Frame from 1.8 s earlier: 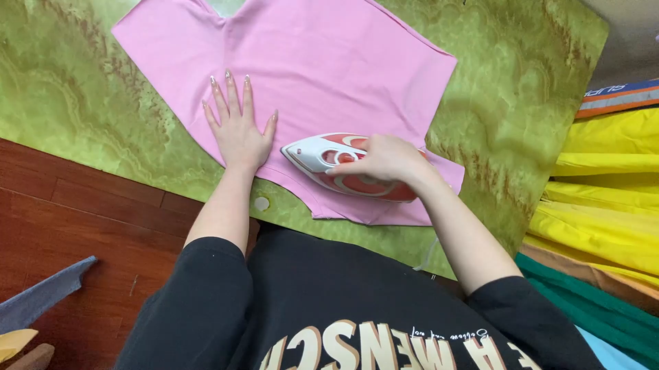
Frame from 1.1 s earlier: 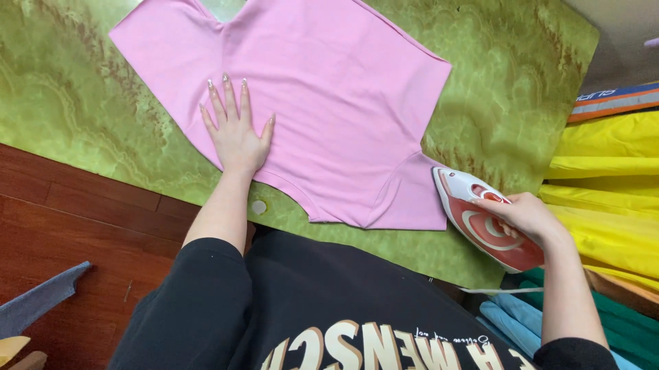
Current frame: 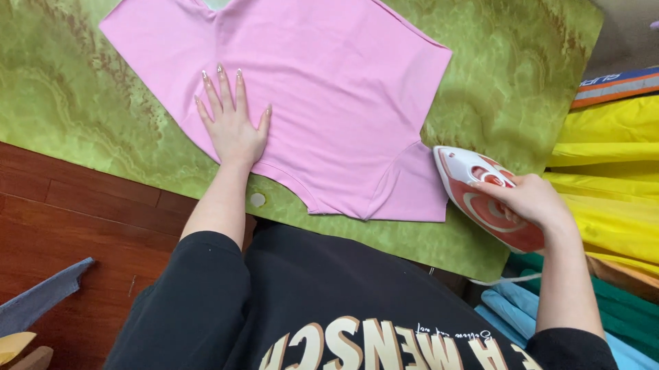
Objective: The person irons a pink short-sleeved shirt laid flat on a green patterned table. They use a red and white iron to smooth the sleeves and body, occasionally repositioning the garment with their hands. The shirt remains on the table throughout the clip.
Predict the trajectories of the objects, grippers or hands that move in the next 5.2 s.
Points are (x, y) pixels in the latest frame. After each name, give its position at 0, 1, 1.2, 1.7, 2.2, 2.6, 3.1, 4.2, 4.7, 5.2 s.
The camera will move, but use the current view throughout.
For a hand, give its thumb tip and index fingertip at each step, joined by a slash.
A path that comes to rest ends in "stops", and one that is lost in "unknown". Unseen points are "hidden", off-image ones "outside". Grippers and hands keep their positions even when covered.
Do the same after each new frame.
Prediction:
red and white iron: (488, 197) (453, 219) (438, 206) (369, 198) (469, 228) (370, 187) (451, 212) (463, 188) (509, 149) (518, 67)
right hand: (473, 183)/(497, 204) (436, 210)/(473, 227) (420, 208)/(441, 210) (344, 223)/(379, 206) (450, 224)/(491, 229) (341, 216)/(373, 197) (435, 216)/(466, 219) (450, 182)/(475, 197) (523, 143)/(529, 177) (534, 68)/(526, 95)

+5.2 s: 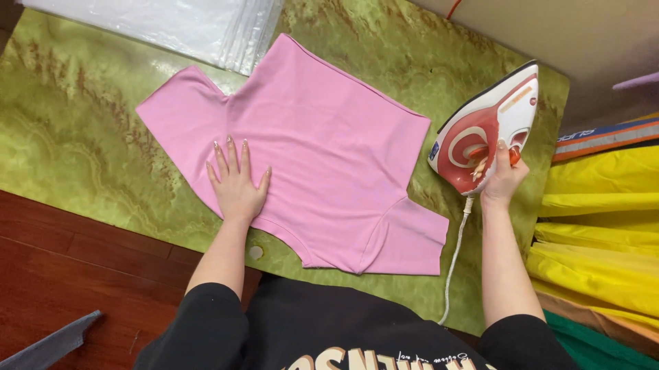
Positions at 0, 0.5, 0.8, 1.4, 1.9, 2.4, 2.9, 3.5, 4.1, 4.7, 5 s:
pink short-sleeved shirt: (306, 161) (306, 161) (306, 161) (306, 161) (306, 161) (305, 160) (297, 149) (316, 92) (317, 104) (312, 111) (311, 114)
red and white iron: (484, 132) (487, 141) (490, 165) (495, 177) stops
right hand: (499, 132)/(496, 154) (487, 149)/(494, 160) (475, 178)/(489, 177) (453, 220)/(465, 233) (329, 115)/(330, 107) (278, 78)/(270, 62) (287, 67)/(289, 63) (352, 45)/(372, 17) (346, 133)/(365, 114) (344, 157)/(362, 134) (350, 160)/(367, 136)

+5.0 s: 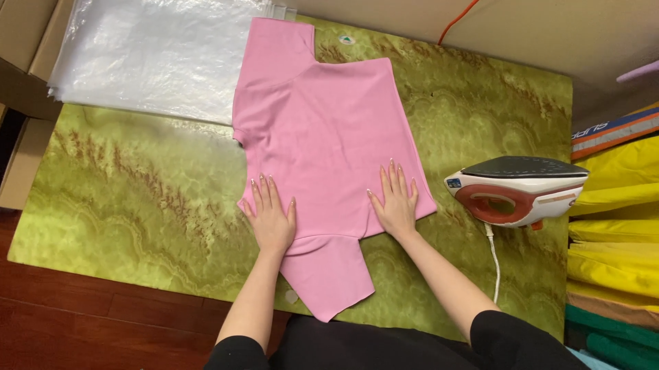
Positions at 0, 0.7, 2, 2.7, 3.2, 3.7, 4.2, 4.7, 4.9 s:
pink short-sleeved shirt: (324, 156) (315, 164) stops
red and white iron: (516, 190) (516, 190) (516, 190) (490, 197) (351, 233) (332, 235) (403, 242) (338, 243) (391, 251)
left hand: (294, 200)/(271, 179) (270, 194)/(253, 169) (267, 215)/(239, 197) (262, 220)/(239, 201) (248, 214)/(236, 193) (243, 215)/(234, 193) (246, 215)/(233, 193) stops
right hand: (368, 193)/(380, 168) (341, 194)/(356, 165) (502, 225)/(534, 221) (492, 203)/(503, 204) (342, 224)/(363, 226) (312, 239)/(338, 230) (382, 237)/(407, 234) (309, 257)/(338, 241) (370, 259)/(396, 250)

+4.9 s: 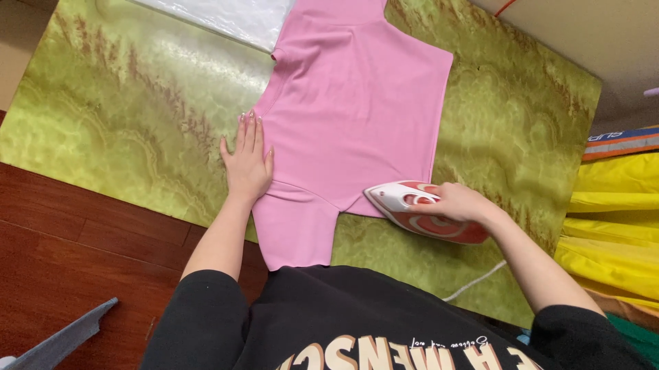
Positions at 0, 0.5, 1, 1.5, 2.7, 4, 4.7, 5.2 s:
red and white iron: (426, 211) (375, 176) (383, 177) (381, 173) (393, 174) (433, 213) (381, 171) (426, 187)
left hand: (271, 148)/(261, 121) (272, 148)/(262, 120) (271, 149)/(260, 121) (270, 146)/(259, 117) (295, 122)/(285, 91) (293, 121)/(284, 89) (282, 113)/(284, 90) (282, 113)/(284, 89)
right hand: (403, 216)/(422, 212) (347, 185)/(370, 178) (356, 183)/(379, 178) (354, 182)/(378, 179) (375, 176)/(394, 171) (416, 207)/(437, 217) (357, 170)/(383, 174) (405, 184)/(426, 192)

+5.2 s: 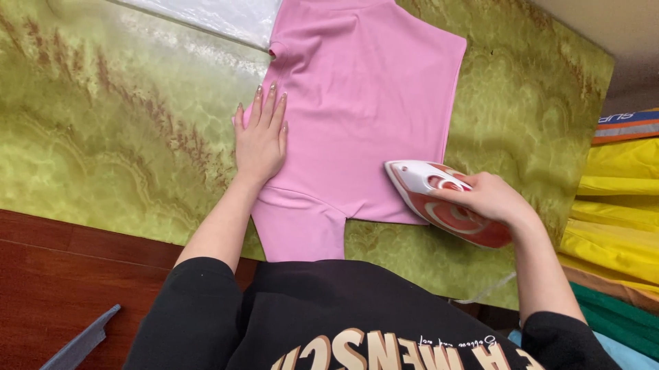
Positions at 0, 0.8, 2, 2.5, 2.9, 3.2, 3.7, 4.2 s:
red and white iron: (449, 201) (463, 211) (483, 195) (359, 129) (453, 156) (465, 158) (379, 133) (466, 164)
left hand: (286, 123)/(286, 95) (287, 123)/(286, 95) (282, 120)/(280, 92) (283, 121)/(281, 93) (281, 121)/(279, 94) (287, 119)/(281, 87) (301, 93)/(307, 66) (301, 93)/(304, 63)
right hand: (429, 202)/(448, 206) (451, 201)/(469, 218) (469, 180)/(493, 202) (341, 125)/(366, 129) (438, 136)/(468, 164) (449, 138)/(484, 160) (361, 125)/(387, 133) (449, 149)/(476, 170)

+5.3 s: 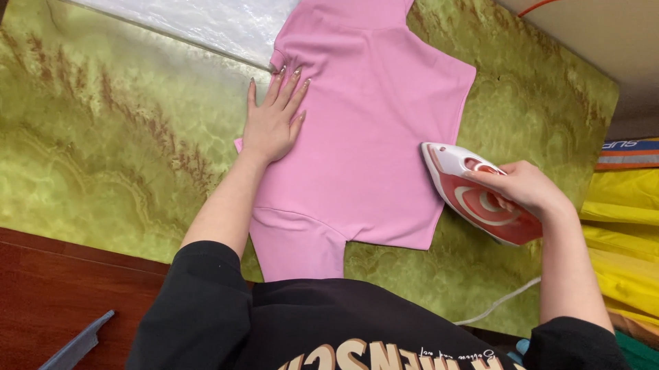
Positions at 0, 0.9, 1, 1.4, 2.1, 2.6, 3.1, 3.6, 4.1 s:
red and white iron: (481, 192) (483, 201) (485, 200) (368, 178) (480, 214) (369, 177) (478, 206) (359, 210) (447, 244)
right hand: (465, 173)/(502, 198) (467, 181)/(505, 201) (467, 180)/(508, 203) (336, 192)/(371, 184) (464, 197)/(501, 217) (341, 175)/(362, 160) (466, 181)/(495, 210) (330, 217)/(372, 216) (435, 235)/(442, 247)

